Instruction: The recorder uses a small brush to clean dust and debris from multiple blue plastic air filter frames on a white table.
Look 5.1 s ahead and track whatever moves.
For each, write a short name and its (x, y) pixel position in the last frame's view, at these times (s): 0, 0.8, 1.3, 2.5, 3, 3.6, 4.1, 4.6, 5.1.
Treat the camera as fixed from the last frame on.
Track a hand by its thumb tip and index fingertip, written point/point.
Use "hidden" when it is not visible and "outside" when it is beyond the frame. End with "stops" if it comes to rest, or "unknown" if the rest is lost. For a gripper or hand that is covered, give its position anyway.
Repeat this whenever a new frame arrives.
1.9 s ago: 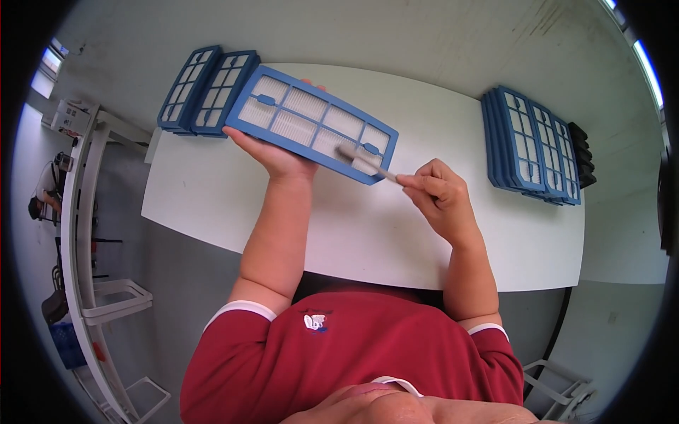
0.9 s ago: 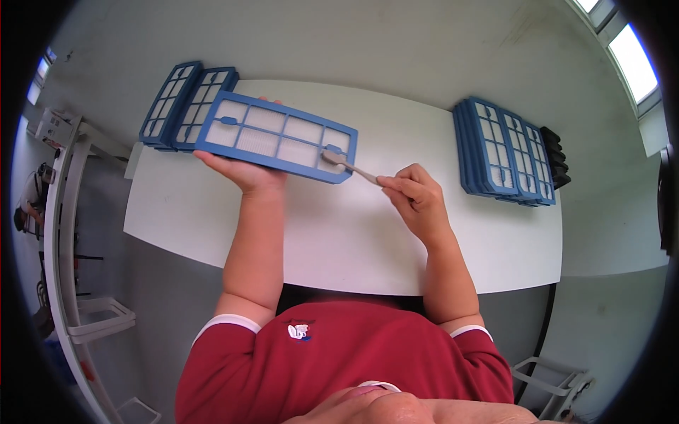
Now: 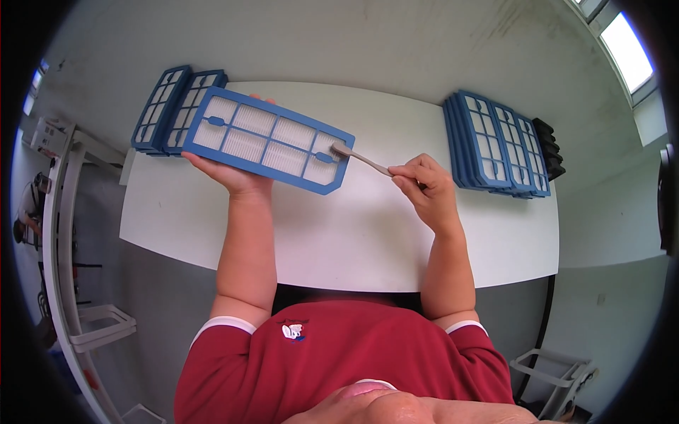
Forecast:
blue-framed air filter: (268, 139) (281, 144) (289, 147) (290, 145) (302, 152) (298, 149) (311, 156) (320, 159) (311, 154)
gray toothbrush: (373, 165) (365, 163) (358, 169) (360, 166) (362, 161) (351, 170) (358, 159) (345, 170) (346, 170)
right hand: (395, 180)/(393, 170) (385, 179)/(383, 170) (381, 185)/(377, 175) (383, 184)/(378, 172) (381, 178)/(379, 167) (375, 188)/(372, 175) (378, 179)/(376, 167) (369, 189)/(365, 175) (372, 188)/(367, 175)

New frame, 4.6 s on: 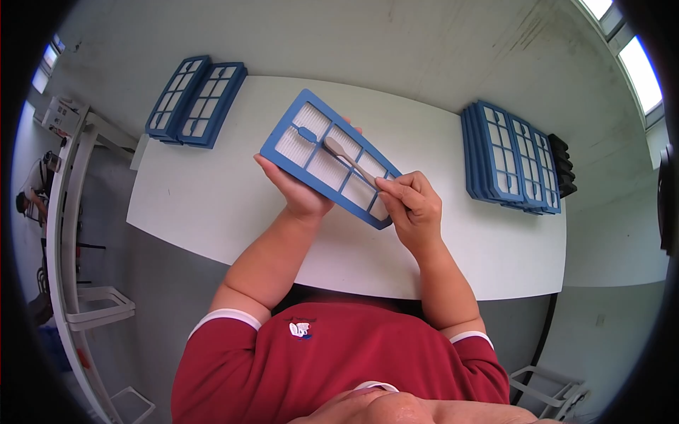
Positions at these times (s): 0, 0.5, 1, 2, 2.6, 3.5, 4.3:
blue-framed air filter: (337, 159) (328, 153) (349, 172) (359, 179) (334, 157) (344, 163) (353, 175)
gray toothbrush: (362, 172) (363, 171) (371, 169) (386, 155) (364, 179) (346, 159) (370, 145)
left hand: (246, 156)/(319, 107) (237, 150)/(305, 103) (258, 169)/(343, 119) (277, 161)/(358, 126) (265, 129)/(308, 118) (276, 142)/(346, 113) (282, 143)/(354, 120)
right hand: (384, 193)/(381, 178) (386, 192)/(383, 179) (389, 189)/(391, 181) (401, 180)/(401, 168) (372, 205)/(384, 185) (377, 184)/(365, 164) (386, 178)/(381, 158)

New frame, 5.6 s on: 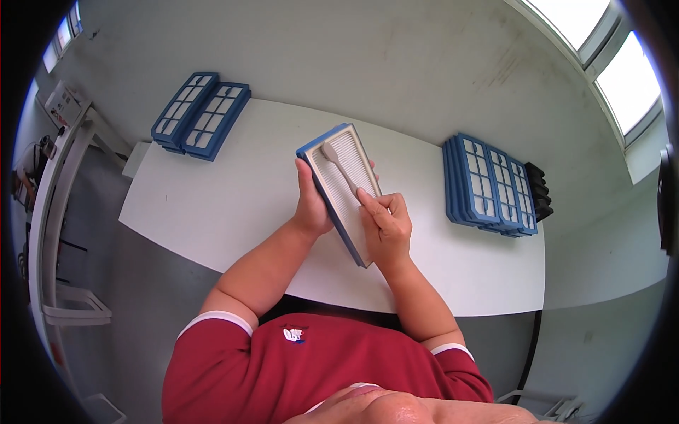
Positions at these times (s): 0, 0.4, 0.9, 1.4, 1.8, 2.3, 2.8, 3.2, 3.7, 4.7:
blue-framed air filter: (347, 191) (348, 192) (346, 193) (343, 190) (333, 179) (332, 183) (323, 176) (315, 169) (310, 166) (298, 158)
gray toothbrush: (350, 182) (356, 179) (351, 184) (370, 172) (335, 195) (367, 174) (346, 189) (342, 194) (364, 179) (353, 192)
left hand: (289, 157)/(358, 145) (287, 158)/(357, 145) (291, 154)/(357, 144) (279, 156)/(348, 138) (266, 154)/(334, 130) (265, 155)/(336, 129) (256, 150)/(321, 122) (246, 148)/(309, 116) (236, 148)/(296, 111) (220, 150)/(270, 104)
right hand: (365, 207)/(360, 189) (373, 205)/(367, 187) (370, 208)/(365, 190) (382, 200)/(378, 182) (359, 217)/(352, 201) (382, 200)/(377, 182) (368, 210)/(361, 196) (363, 214)/(355, 201) (378, 203)/(373, 189) (371, 208)/(373, 201)

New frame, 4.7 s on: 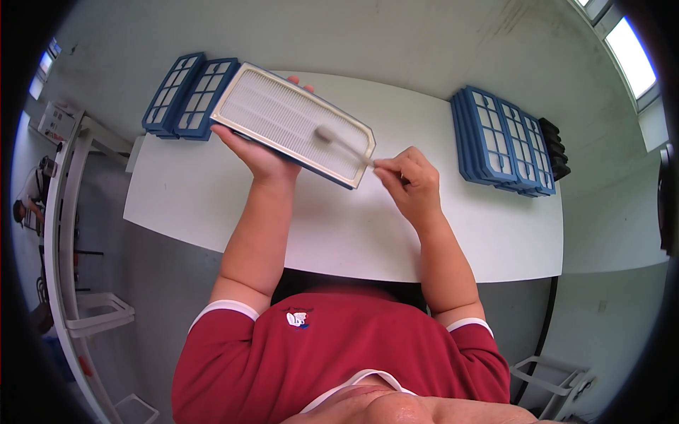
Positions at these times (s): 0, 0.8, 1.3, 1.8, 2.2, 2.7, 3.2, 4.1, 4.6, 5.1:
blue-framed air filter: (294, 124) (281, 120) (286, 121) (269, 118) (289, 121) (312, 142) (368, 120) (546, 147) stops
gray toothbrush: (358, 154) (362, 160) (380, 141) (369, 168) (395, 137) (379, 144) (419, 130) (548, 150) (546, 149) (553, 153)
left hand: (209, 126)/(258, 72) (201, 129)/(242, 72) (202, 127)/(247, 72) (189, 136)/(226, 76) (204, 127)/(249, 71) (229, 118)/(289, 75) (274, 107)/(312, 95) (311, 113)/(348, 110) (315, 113)/(351, 110) (322, 119)/(351, 110)
right hand: (379, 169)/(380, 162) (383, 173)/(383, 167) (397, 156)/(398, 150) (388, 174)/(391, 172) (405, 152)/(408, 148) (379, 158)/(363, 171) (401, 168)/(395, 165) (540, 174)/(547, 176) (539, 171)/(546, 174) (543, 163)/(554, 166)

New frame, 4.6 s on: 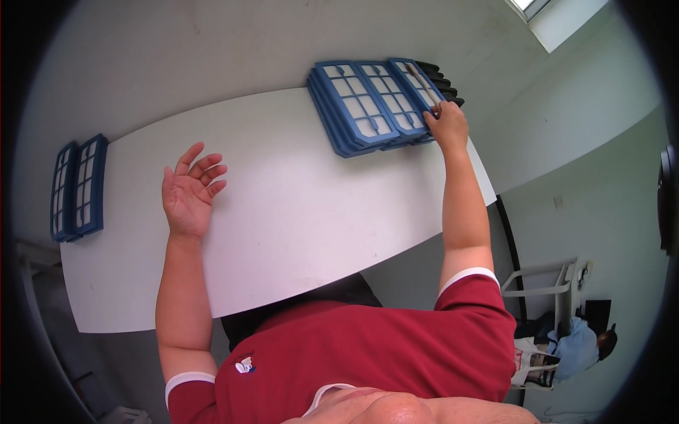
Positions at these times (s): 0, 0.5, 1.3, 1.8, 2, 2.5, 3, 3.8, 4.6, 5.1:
blue-framed air filter: (87, 184) (87, 184) (88, 181) (225, 132) (258, 126) (220, 194) (199, 185) (194, 182) (192, 185) (178, 180)
gray toothbrush: (426, 90) (436, 91) (274, 126) (248, 137) (299, 110) (227, 154) (200, 184) (192, 203) (204, 184) (197, 203)
left hand: (166, 165)/(202, 144) (173, 168)/(201, 144) (106, 202)/(90, 192) (230, 189)/(218, 181) (251, 183)/(218, 140) (143, 176)/(195, 137) (127, 207)/(156, 140) (123, 216)/(147, 145) (118, 211)/(154, 144) (108, 207)/(134, 144)
right hand: (428, 114)/(436, 113) (428, 105)/(441, 102) (264, 142)/(253, 152) (236, 158)/(246, 127) (281, 128)/(271, 118) (245, 164)/(237, 159) (234, 198)/(212, 187) (228, 213)/(209, 207) (235, 194)/(222, 187) (230, 208)/(216, 202)

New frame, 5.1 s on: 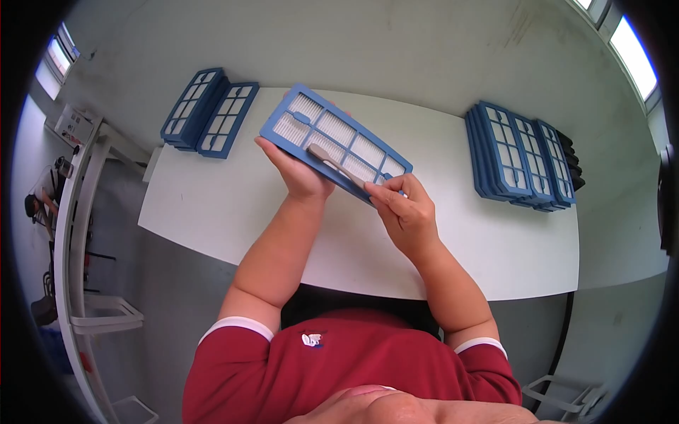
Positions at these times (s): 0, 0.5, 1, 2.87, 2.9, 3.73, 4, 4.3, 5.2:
blue-framed air filter: (337, 147) (333, 145) (314, 136) (290, 130) (290, 130) (290, 131) (288, 132) (288, 135) (306, 136)
gray toothbrush: (349, 175) (354, 173) (357, 174) (368, 178) (369, 177) (392, 169) (390, 169) (388, 172) (394, 161)
left hand: (255, 137)/(302, 97) (247, 137)/(300, 97) (225, 141)/(271, 93) (199, 142)/(246, 86) (199, 142)/(246, 86) (196, 140)/(244, 86) (194, 141)/(244, 83) (194, 140)/(242, 85) (213, 137)/(268, 86)
right hand: (377, 194)/(370, 183) (380, 191)/(374, 180) (381, 194)/(375, 184) (388, 192)/(392, 189) (388, 190)/(394, 188) (408, 183)/(414, 184) (409, 181)/(415, 182) (407, 184)/(413, 185) (409, 175)/(414, 175)

